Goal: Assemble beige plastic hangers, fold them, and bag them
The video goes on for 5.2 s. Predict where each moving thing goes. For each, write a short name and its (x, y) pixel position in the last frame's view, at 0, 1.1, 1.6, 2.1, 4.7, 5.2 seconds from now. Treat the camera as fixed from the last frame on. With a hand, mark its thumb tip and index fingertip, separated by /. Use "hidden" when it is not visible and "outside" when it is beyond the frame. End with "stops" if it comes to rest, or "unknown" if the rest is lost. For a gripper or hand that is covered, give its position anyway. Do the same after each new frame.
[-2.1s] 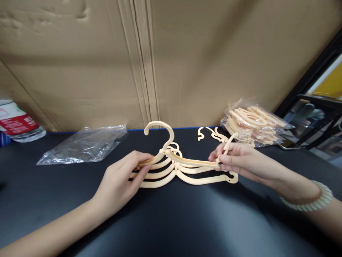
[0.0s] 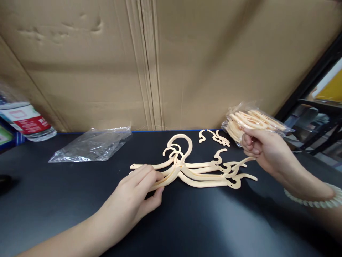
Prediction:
beige plastic hanger: (179, 164) (176, 169) (178, 175) (182, 162) (182, 157) (182, 157)
beige plastic hanger: (179, 173) (179, 173) (179, 170) (182, 158) (182, 153) (182, 153)
beige plastic hanger: (177, 168) (177, 168) (177, 168) (181, 155) (181, 150) (181, 150)
beige plastic hanger: (175, 160) (175, 160) (175, 160) (179, 150) (179, 147) (179, 147)
beige hanger end piece: (239, 165) hidden (249, 177) (239, 160) (236, 154) (236, 154)
left hand: (159, 184)/(164, 185) (156, 189)/(163, 186) (154, 193)/(164, 192) (160, 186)/(168, 176) (159, 190)/(170, 180) (158, 191)/(169, 181)
right hand: (241, 129)/(250, 144) (207, 196)/(193, 166) (209, 188)/(191, 171) (211, 170)/(195, 157) unknown

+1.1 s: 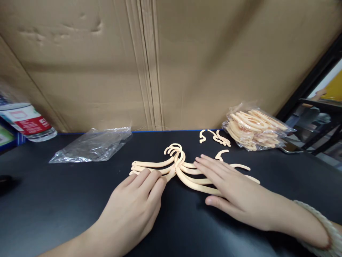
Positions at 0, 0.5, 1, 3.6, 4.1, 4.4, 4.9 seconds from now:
beige plastic hanger: (177, 170) (179, 176) (182, 162) (183, 158) stops
beige plastic hanger: (178, 166) (180, 171) (182, 159) (182, 153) stops
beige plastic hanger: (177, 163) (177, 163) (181, 155) (182, 150) stops
beige plastic hanger: (176, 158) (176, 158) (179, 151) (180, 147) stops
beige hanger end piece: hidden (250, 178) (240, 161) (237, 155) (237, 155) (237, 155) hidden
left hand: (156, 190)/(164, 187) (155, 194)/(165, 193) (161, 186)/(169, 177) (159, 191)/(171, 181) (158, 192)/(170, 182) (158, 193)/(170, 182) (158, 196)/(171, 188)
right hand: (208, 197)/(194, 167) (210, 189)/(192, 172) (212, 171)/(196, 157) unknown

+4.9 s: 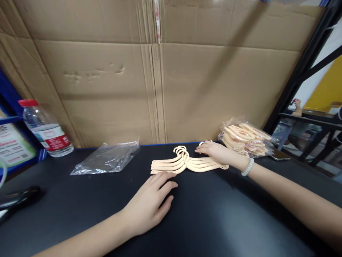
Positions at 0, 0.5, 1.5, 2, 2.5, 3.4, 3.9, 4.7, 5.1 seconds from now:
beige plastic hanger: (186, 166) (186, 166) (187, 167) (198, 163) (200, 160) (199, 163) (199, 165) (198, 155) (196, 157)
beige hanger end piece: hidden hidden (231, 162) hidden hidden hidden hidden (254, 180) (250, 175)
beige hanger end piece: (201, 144) (203, 141) (144, 164) (143, 163) (150, 162) (150, 162) (151, 163) (143, 169) (142, 181)
left hand: (168, 195)/(178, 189) (170, 197)/(181, 188) (161, 167)/(158, 174) (162, 168)/(160, 170) (164, 170)/(161, 172) (163, 168)/(161, 170) (166, 174)/(159, 176) (164, 171)/(156, 174) (186, 228)/(193, 236)
right hand: (202, 149)/(196, 153) (208, 141)/(205, 140) (200, 171)/(202, 173) (207, 164)/(205, 166) (208, 163)/(206, 169) (207, 163)/(207, 172) (207, 165)/(205, 173) (206, 163)/(200, 157) (203, 165)/(197, 159)

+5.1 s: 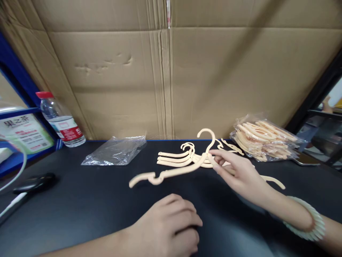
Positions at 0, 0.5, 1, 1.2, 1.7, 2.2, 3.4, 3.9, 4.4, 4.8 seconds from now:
beige plastic hanger: (206, 156) (199, 180) (196, 169) stops
beige plastic hanger: (192, 159) (192, 159) (192, 159) (192, 159) (192, 159) (192, 159) (192, 159) (192, 159) (193, 154) (211, 153)
beige hanger end piece: (271, 180) (259, 175) (259, 175) (257, 175) (254, 176) (254, 176) hidden hidden hidden hidden
beige hanger end piece: (147, 177) (127, 210) (142, 183) stops
beige hanger end piece: hidden hidden hidden hidden (231, 144) (230, 144) (186, 176) (176, 179) (168, 177) (149, 157)
left hand: (194, 235)/(201, 245) (188, 226)/(198, 206) (184, 218)/(194, 185) (184, 217)/(194, 184) (182, 219)/(201, 200) (183, 220)/(200, 203) (192, 198)/(195, 183) (186, 180)/(187, 191) (186, 185)/(177, 190) (172, 167)/(169, 168)
right hand: (215, 164)/(208, 158) (211, 181)/(209, 180) (210, 169)/(203, 161) (222, 152)/(215, 151) (242, 145)/(236, 146) (242, 148)/(235, 149) (206, 174)/(206, 171) (211, 165)/(209, 166) (216, 162)/(216, 163) (224, 152)/(216, 147)

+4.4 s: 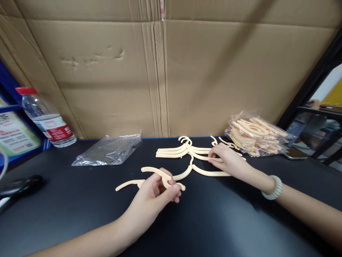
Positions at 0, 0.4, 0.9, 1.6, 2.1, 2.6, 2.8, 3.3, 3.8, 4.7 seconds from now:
beige plastic hanger: (189, 151) (207, 150) (208, 149) (209, 152) (207, 149) (200, 138) (203, 134) (196, 171) (195, 166) (197, 165)
beige hanger end piece: (163, 175) (143, 155) (144, 149) (148, 154) (141, 156) (135, 156) (135, 160) (134, 198) (136, 177) (137, 170)
left hand: (182, 183)/(172, 188) (167, 165)/(165, 166) (159, 155)/(156, 160) (164, 165)/(157, 168) (159, 168)/(148, 168) (152, 163)/(151, 161) (155, 163)/(159, 161) (189, 234)/(201, 223) (180, 216)/(189, 191) (173, 193)/(179, 174)
right hand: (211, 159)/(212, 160) (219, 149)/(212, 144) (223, 149)/(224, 157) (221, 153)/(218, 157) (219, 156)/(215, 161) (215, 153)/(221, 163) (217, 149)/(218, 154) (216, 178)/(222, 180) (218, 173)/(214, 171) (220, 168)/(217, 167)

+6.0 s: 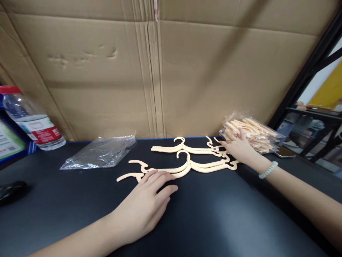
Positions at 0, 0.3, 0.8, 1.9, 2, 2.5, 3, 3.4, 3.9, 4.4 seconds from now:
beige plastic hanger: (182, 147) (182, 147) (182, 147) (182, 147) (182, 147) (181, 148) (193, 122) (199, 138) stops
beige hanger end piece: (219, 141) (220, 141) (215, 135) (161, 174) (161, 174) (158, 175) (136, 160) (134, 152) (137, 153) (138, 154)
left hand: (164, 197)/(181, 192) (164, 197)/(180, 192) (166, 199)/(183, 193) (171, 177)/(165, 184) (171, 178)/(164, 184) (172, 180)/(165, 185) (157, 163)/(155, 166) (151, 156)/(148, 161) (152, 162)/(148, 164) (150, 163)/(146, 165)
right hand: (231, 144)/(221, 143) (232, 143)/(224, 144) (217, 139)/(216, 141) (233, 169)/(223, 163) (225, 162)/(218, 157) (209, 154)/(209, 155) (218, 139)/(215, 139) (221, 141)/(219, 142) stops

